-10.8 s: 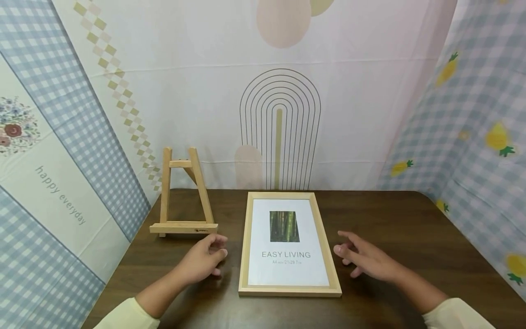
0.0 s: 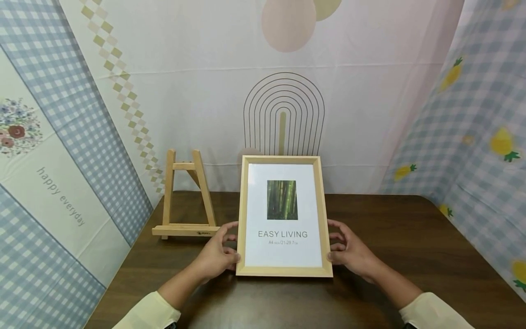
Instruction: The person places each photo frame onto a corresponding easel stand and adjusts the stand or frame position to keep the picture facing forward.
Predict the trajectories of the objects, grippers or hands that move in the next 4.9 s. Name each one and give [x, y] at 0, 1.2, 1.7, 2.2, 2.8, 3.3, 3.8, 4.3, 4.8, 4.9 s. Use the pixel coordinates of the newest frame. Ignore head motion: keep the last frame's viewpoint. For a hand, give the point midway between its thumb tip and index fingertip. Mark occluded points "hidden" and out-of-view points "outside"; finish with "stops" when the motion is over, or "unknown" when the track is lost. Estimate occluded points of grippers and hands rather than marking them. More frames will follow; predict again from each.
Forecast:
wooden photo frame with forest picture: [283, 215] [283, 210] [282, 210] [282, 208] [281, 206] [281, 204] [281, 201] [280, 199] stops
left hand: [242, 238] [241, 236] [241, 234] [240, 233] [240, 232] [239, 230] [239, 229] [238, 227] stops
right hand: [328, 237] [327, 235] [327, 234] [326, 232] [326, 231] [326, 229] [326, 228] stops

